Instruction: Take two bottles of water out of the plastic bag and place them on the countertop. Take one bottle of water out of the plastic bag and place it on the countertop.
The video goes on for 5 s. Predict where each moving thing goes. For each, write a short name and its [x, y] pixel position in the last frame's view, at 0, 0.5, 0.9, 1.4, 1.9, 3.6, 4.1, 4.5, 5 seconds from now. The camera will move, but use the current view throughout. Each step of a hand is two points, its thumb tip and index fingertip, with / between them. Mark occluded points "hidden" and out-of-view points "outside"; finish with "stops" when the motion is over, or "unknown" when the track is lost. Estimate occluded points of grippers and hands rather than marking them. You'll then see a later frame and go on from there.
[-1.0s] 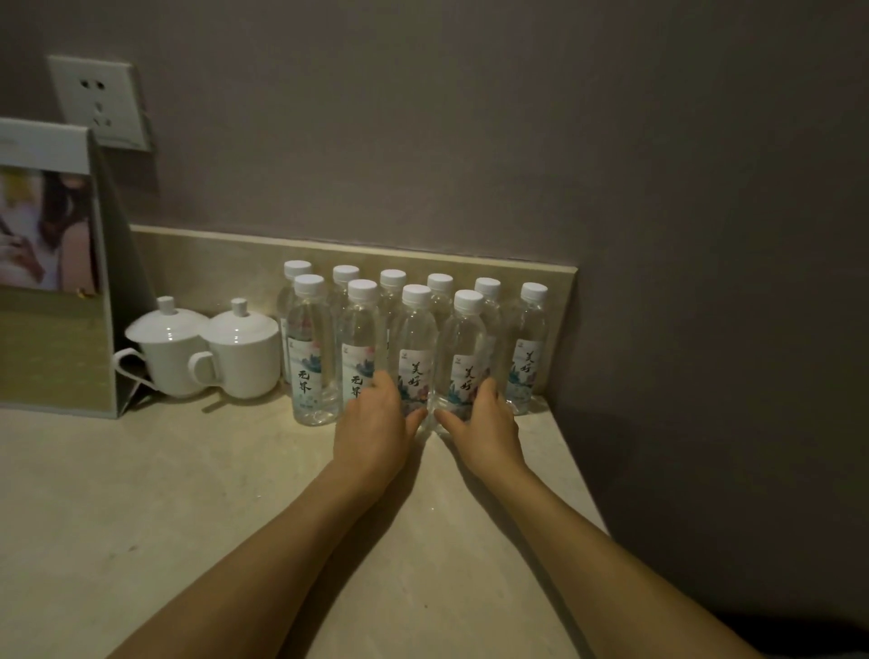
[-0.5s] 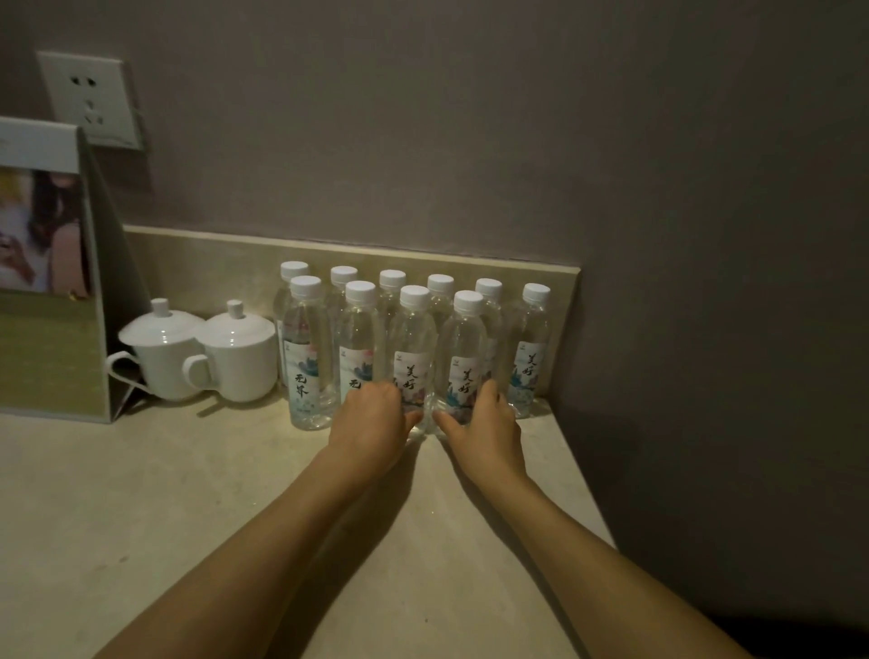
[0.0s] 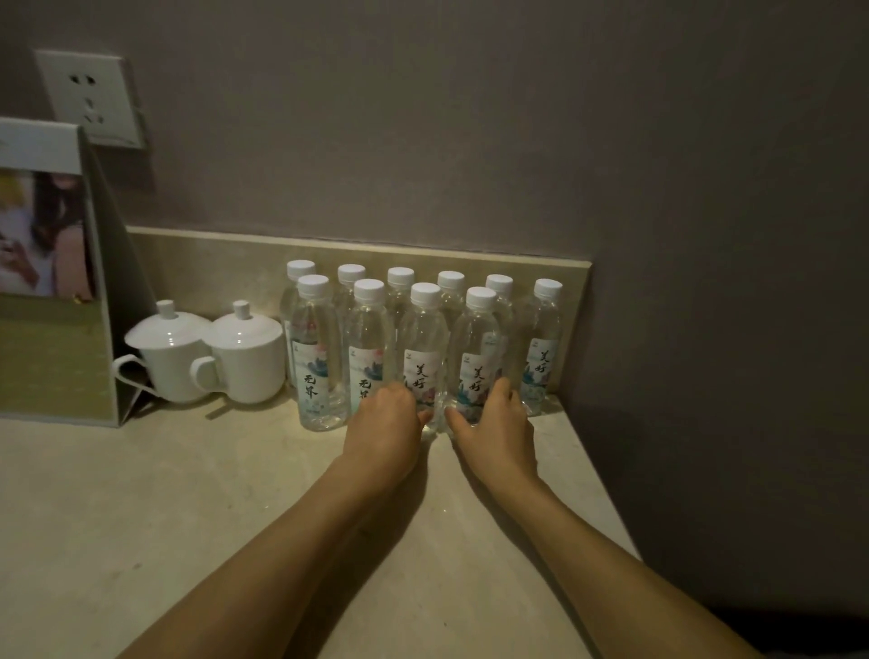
left hand: [433, 404]/[409, 400] [428, 405]/[407, 414] [428, 406]/[407, 420] [451, 413]/[415, 424] [816, 460]/[775, 490] outside unknown
right hand: [448, 405]/[488, 383] [447, 405]/[488, 383] [447, 403]/[490, 379] [455, 411]/[499, 387] [855, 468]/[866, 477] outside outside outside outside

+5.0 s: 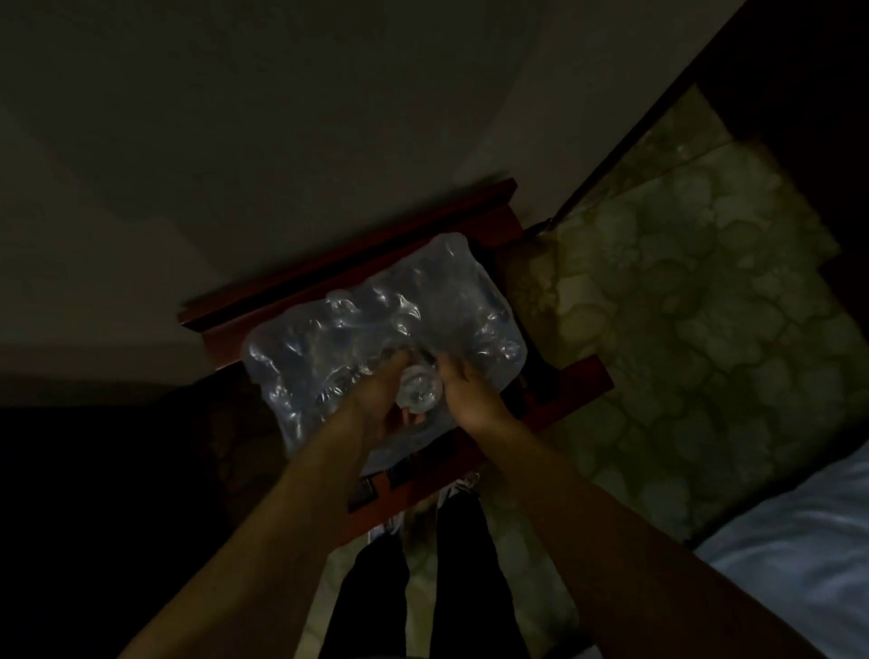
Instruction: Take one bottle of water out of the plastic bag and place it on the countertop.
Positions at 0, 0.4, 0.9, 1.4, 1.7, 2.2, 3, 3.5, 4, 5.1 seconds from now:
clear water bottle with white cap: [418, 387] [416, 409] [378, 417] outside hidden hidden hidden hidden hidden hidden
left hand: [413, 355]/[421, 377] [412, 364]/[434, 410] [341, 403]/[410, 432] unknown
right hand: [438, 345]/[440, 350] [426, 358]/[417, 389] [348, 367]/[371, 389] unknown

